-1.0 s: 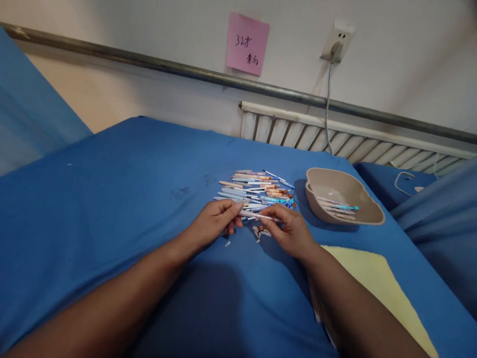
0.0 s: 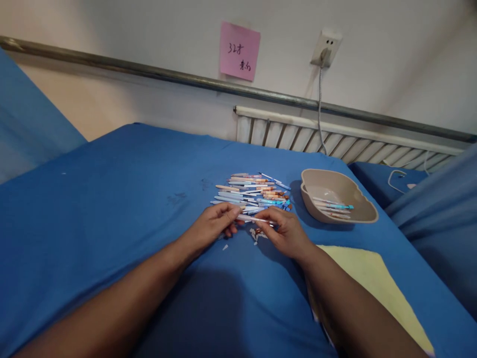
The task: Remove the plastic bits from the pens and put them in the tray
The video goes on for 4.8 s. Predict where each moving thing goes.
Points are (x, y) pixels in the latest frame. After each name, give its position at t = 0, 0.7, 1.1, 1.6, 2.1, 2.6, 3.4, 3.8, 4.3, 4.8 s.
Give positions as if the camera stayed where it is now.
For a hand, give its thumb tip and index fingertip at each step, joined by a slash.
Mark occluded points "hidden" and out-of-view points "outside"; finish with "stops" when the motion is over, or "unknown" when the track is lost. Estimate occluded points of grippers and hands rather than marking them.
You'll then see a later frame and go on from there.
pale pink pen: (252, 219) (245, 219) (248, 217) (316, 177) (325, 194) (331, 196) hidden hidden hidden hidden
translucent grey pen barrel: hidden hidden hidden hidden (228, 229) (228, 229) (228, 229) (228, 229) (230, 229) (232, 214)
left hand: (242, 211)/(245, 215) (246, 224)/(246, 208) (246, 223)/(245, 218) (242, 210)/(240, 204) (239, 208)/(238, 204) (239, 207)/(236, 202) (227, 202)/(226, 198) (231, 227)/(227, 231) (231, 231)/(232, 233) (237, 212)/(232, 217)
right hand: (260, 224)/(255, 223) (257, 224)/(253, 222) (255, 223)/(251, 222) (309, 187)/(304, 184) (324, 197)/(324, 199) (391, 161)/(381, 158) (260, 206)/(255, 204) (270, 214)/(266, 216) (261, 221)/(258, 221) (265, 224)/(264, 222)

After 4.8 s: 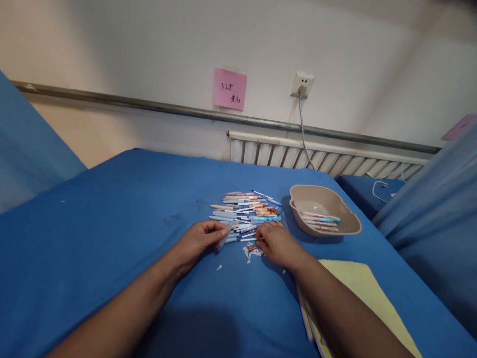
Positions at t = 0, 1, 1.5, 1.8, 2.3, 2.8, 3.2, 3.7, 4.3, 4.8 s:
white pen refill: hidden hidden hidden hidden (252, 226) (249, 228) (247, 233) (248, 237) (249, 230) (241, 243)
left hand: (231, 232)/(227, 236) (225, 228)/(225, 225) (222, 224)/(224, 224) (223, 226)/(227, 226) (226, 228)/(225, 227) (230, 231)/(228, 231) (235, 237)/(232, 235) (236, 239)/(233, 238) (233, 236)/(231, 233) (240, 248)/(239, 234)
right hand: (259, 242)/(259, 240) (263, 242)/(258, 239) (265, 244)/(258, 240) (255, 248)/(254, 246) (259, 235)/(255, 232) (261, 230)/(253, 228) (258, 235)/(251, 234) (257, 237)/(251, 238) (261, 231)/(257, 234) (251, 243)/(246, 237)

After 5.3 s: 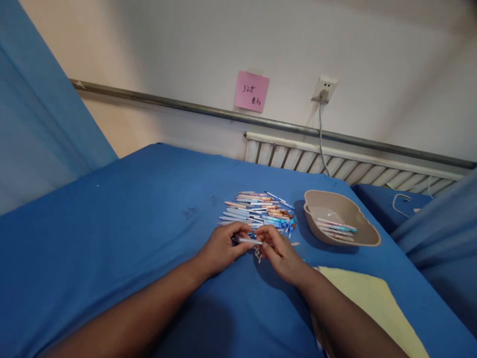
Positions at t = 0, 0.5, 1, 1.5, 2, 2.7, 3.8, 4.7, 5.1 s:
translucent grey pen barrel: (244, 240) (243, 235) (244, 241) hidden hidden hidden (236, 221) (245, 230) (245, 231)
white pen refill: (256, 242) (257, 241) (267, 233) (283, 221) (283, 216) (281, 217) (282, 215) (292, 229) (291, 230)
left hand: (254, 244)/(254, 235) (253, 241)/(251, 230) (252, 245)/(253, 245) (249, 234)/(246, 239) (252, 204)/(256, 204) (254, 205)/(251, 205) (255, 223)/(245, 225) (264, 233)/(263, 234) (264, 236)/(263, 236)
right hand: (264, 244)/(256, 236) (259, 246)/(253, 236) (268, 231)/(269, 234) (288, 214)/(286, 222) (291, 209)/(286, 215) (289, 210)/(283, 216) (286, 211)/(279, 212) (293, 226)/(287, 230) (292, 227)/(287, 231)

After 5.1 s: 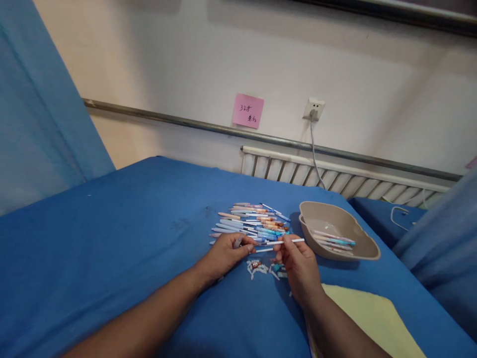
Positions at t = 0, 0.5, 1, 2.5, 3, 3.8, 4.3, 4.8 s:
translucent grey pen barrel: (238, 243) (238, 244) (238, 243) (239, 245) (244, 248) (254, 253) stops
left hand: (257, 247)/(256, 248) (257, 248)/(257, 248) (256, 247)/(256, 248) (256, 250)/(258, 249) (258, 252)/(256, 248) (260, 246)/(256, 266) (259, 247)/(262, 264) (261, 256)/(263, 259)
right hand: (286, 238)/(282, 242) (283, 239)/(280, 243) (285, 238)/(280, 242) (277, 243)/(275, 247) (274, 244)/(268, 249) (281, 241)/(274, 243) stops

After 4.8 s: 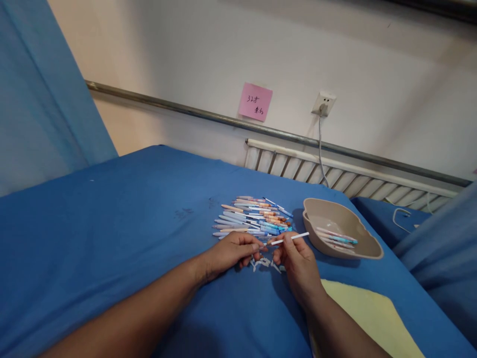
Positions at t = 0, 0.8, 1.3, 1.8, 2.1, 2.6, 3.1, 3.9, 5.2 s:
translucent grey pen barrel: (257, 248) (254, 258) (250, 267) (249, 252) (248, 246) (245, 244) (240, 236) (240, 239) (250, 239)
white pen refill: (290, 238) (271, 248) (266, 252) (264, 237) (263, 229) (257, 226) (249, 216) (251, 220) (263, 232)
translucent pen top section: hidden hidden hidden hidden hidden hidden (279, 245) (274, 246) (279, 232)
left hand: (264, 248)/(266, 252) (267, 248)/(267, 258) (267, 258)/(269, 261) (263, 244)/(264, 245) (261, 237)/(261, 238) (254, 234)/(257, 233) (249, 226)/(249, 223) (251, 230)/(250, 226) (258, 242)/(259, 241)
right hand: (287, 236)/(278, 239) (287, 238)/(279, 239) (276, 243)/(276, 250) (289, 236)/(291, 243) (294, 265)/(293, 262) (282, 269)/(282, 267) (282, 243)/(277, 238) (282, 248)/(284, 247) (288, 230)/(285, 236)

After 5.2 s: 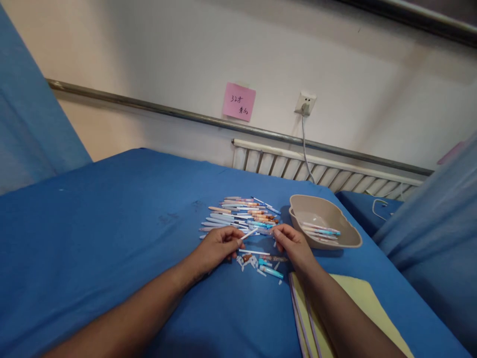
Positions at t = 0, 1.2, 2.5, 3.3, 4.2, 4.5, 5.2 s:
translucent grey pen barrel: (237, 241) (238, 248) (241, 241) (240, 241) (244, 242) (238, 240) (305, 213)
white pen refill: (250, 233) (249, 249) hidden hidden hidden hidden hidden
translucent pen top section: (266, 232) (258, 249) (257, 244) (260, 243) (270, 241) (263, 245) (319, 215)
right hand: (274, 229)/(272, 235) (260, 251)/(258, 254) (264, 247)/(261, 247) (264, 246)/(261, 245) (263, 245)/(268, 245) (259, 246)/(260, 244) (320, 215)/(317, 215)

